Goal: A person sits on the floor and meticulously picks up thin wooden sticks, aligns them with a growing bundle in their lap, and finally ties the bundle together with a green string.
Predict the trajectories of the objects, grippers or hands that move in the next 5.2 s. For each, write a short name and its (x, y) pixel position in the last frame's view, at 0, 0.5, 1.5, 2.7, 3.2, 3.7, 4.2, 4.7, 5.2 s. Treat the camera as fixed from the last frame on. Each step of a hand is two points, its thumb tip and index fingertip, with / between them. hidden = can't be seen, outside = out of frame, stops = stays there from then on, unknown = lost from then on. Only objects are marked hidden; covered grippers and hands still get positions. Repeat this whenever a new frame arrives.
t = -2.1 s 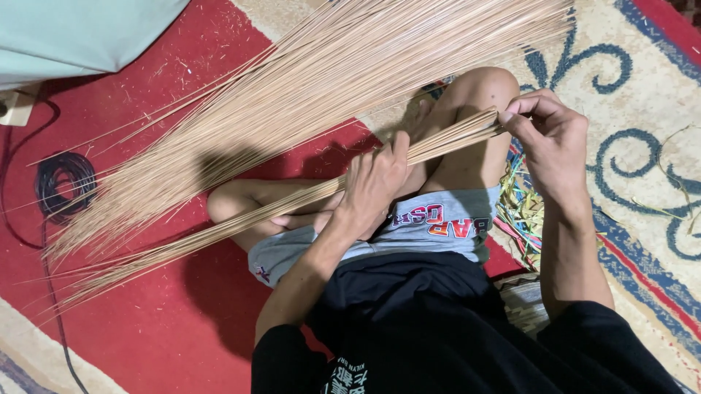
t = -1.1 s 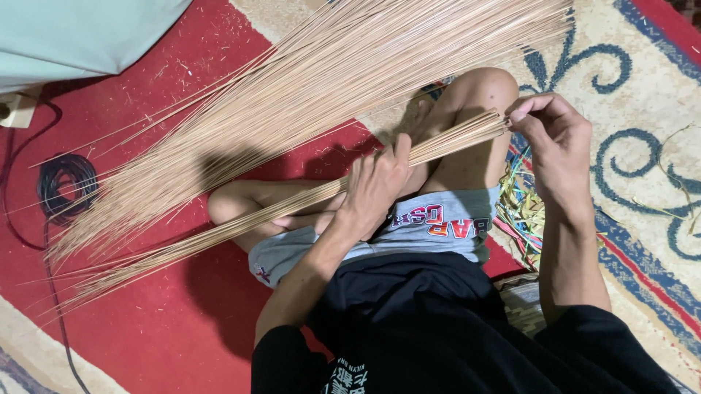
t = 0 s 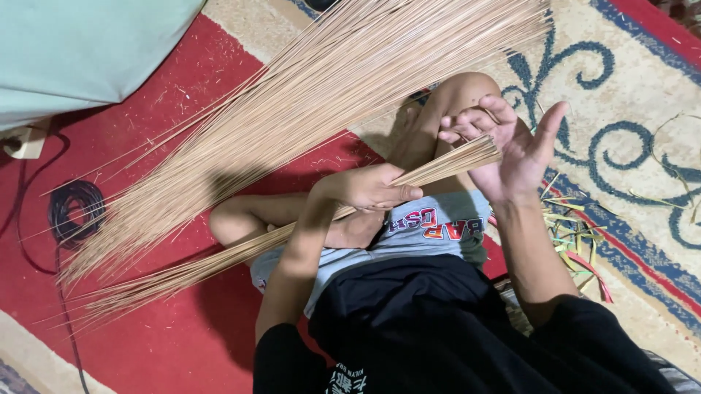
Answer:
small bundle of thin wooden sticks: (301, 228) (298, 220) (310, 224) (311, 223) (310, 225) (310, 221) (310, 225) (314, 221) (313, 219)
left hand: (422, 191)/(387, 202) (424, 178)/(399, 165) (426, 180)/(403, 170) (421, 185)/(403, 174) (430, 190)/(403, 176) (407, 188)/(386, 188) (414, 195)/(395, 192) (410, 187)/(387, 181) (410, 187)/(392, 182)
right hand: (564, 110)/(481, 100) (507, 88)/(501, 136) (493, 114)/(479, 89) (518, 124)/(548, 38) (459, 181)/(463, 166) (453, 172)/(457, 148) (441, 171)/(445, 170) (513, 86)/(510, 116) (434, 189)/(443, 161)

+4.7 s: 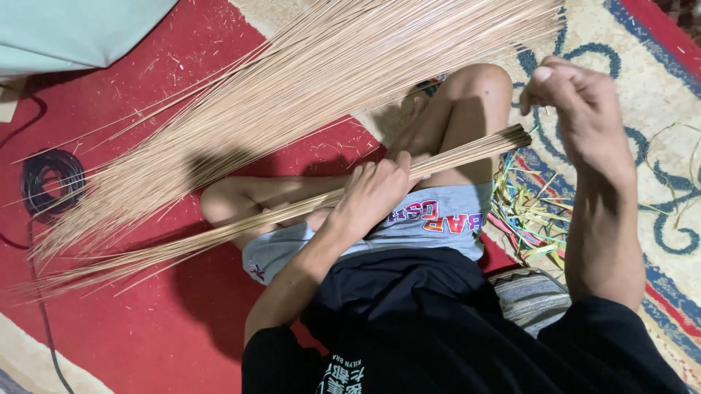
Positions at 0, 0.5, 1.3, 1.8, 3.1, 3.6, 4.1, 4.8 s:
small bundle of thin wooden sticks: (315, 204) (315, 202) (318, 195) (264, 226) (322, 191) (318, 193) (319, 191) (339, 195)
green string: hidden hidden hidden hidden (550, 142) (515, 129) (447, 142) (447, 161)
left hand: (418, 175)/(394, 167) (418, 175)/(399, 168) (439, 176)/(409, 171) (458, 161)/(427, 175) (450, 152)/(424, 162) (444, 146)/(430, 158) (457, 129)/(442, 152) (450, 161)/(439, 189)
right hand: (540, 74)/(533, 107) (442, 178)/(454, 150) (460, 155)/(474, 162) (463, 161)/(484, 158) (567, 124)/(563, 128) (524, 142)/(519, 145) (462, 164)/(462, 163) (464, 162)/(458, 174)

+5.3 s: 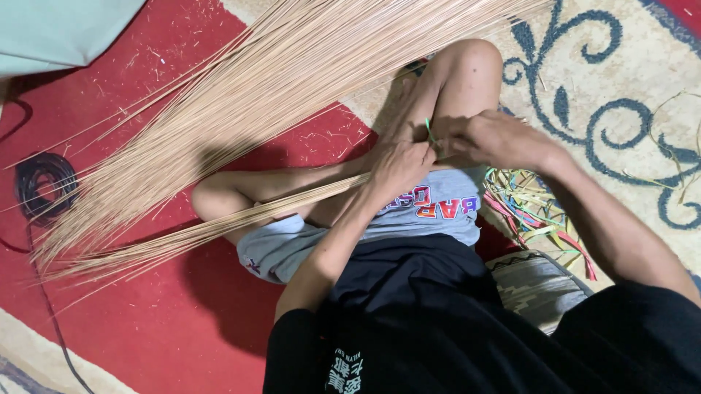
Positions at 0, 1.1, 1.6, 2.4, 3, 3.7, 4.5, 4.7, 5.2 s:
green string: (432, 137) (446, 151) (439, 156) (445, 169) (431, 129) (437, 147) (441, 159) (445, 168) (439, 159)
left hand: (436, 149)/(423, 165) (445, 140)/(446, 143) (435, 145)/(438, 148) (448, 163)/(441, 170) (427, 150)/(434, 141) (431, 131)/(433, 136) (440, 152)/(435, 151) (446, 163)/(442, 160) (440, 155)/(434, 152)
right hand: (451, 149)/(454, 153) (455, 169)/(446, 176) (456, 179)/(444, 179) (473, 146)/(460, 144) (436, 157)/(456, 172) (462, 178)/(452, 181) (463, 158)/(479, 172) (464, 155)/(461, 159) (442, 149)/(449, 142)

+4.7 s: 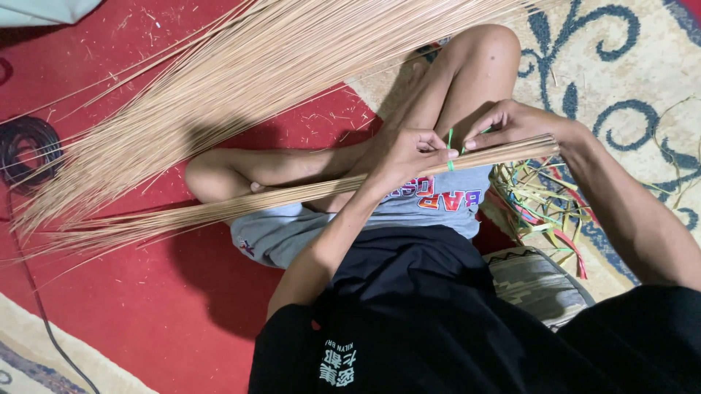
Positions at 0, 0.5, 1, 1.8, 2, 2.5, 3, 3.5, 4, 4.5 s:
small bundle of thin wooden sticks: (323, 189) (316, 187) (319, 186) (319, 184) (319, 185) (318, 185) (316, 185) (315, 190) (316, 183) (315, 174)
green string: (450, 161) (445, 151) (447, 153) (446, 149) (449, 152) (447, 155) (447, 154) (449, 157) (445, 147) (434, 142)
left hand: (453, 156)/(448, 152) (446, 147)/(441, 143) (450, 150)/(442, 144) (442, 145)/(441, 136) (426, 134)/(426, 133) (438, 143)/(432, 140) (422, 143)/(430, 148) (424, 153)/(426, 154) (433, 129)/(436, 131) (422, 118)/(430, 120)
right hand: (471, 149)/(466, 153) (449, 141)/(456, 135) (451, 140)/(449, 141) (447, 139)/(447, 138) (449, 137)/(447, 136) (447, 139)/(446, 139) (445, 139)/(444, 138) (446, 143)/(446, 141) (447, 144)/(445, 144) (441, 151)/(442, 156)

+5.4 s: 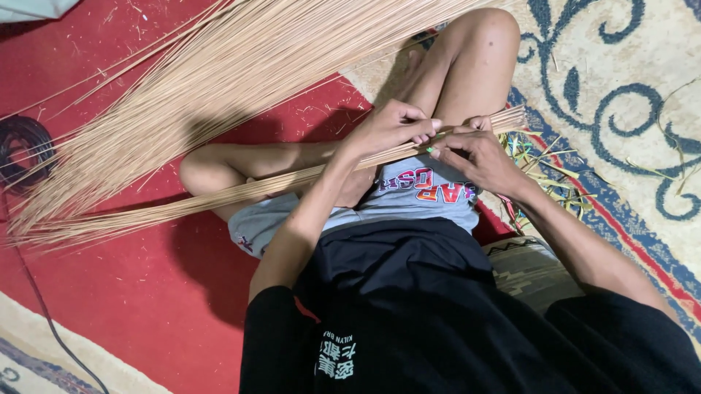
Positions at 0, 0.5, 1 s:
left hand: (433, 127)/(433, 136) (419, 137)/(424, 138) (420, 129)/(425, 127)
right hand: (437, 155)/(436, 157) (434, 161)/(433, 162) (434, 171)/(431, 170)

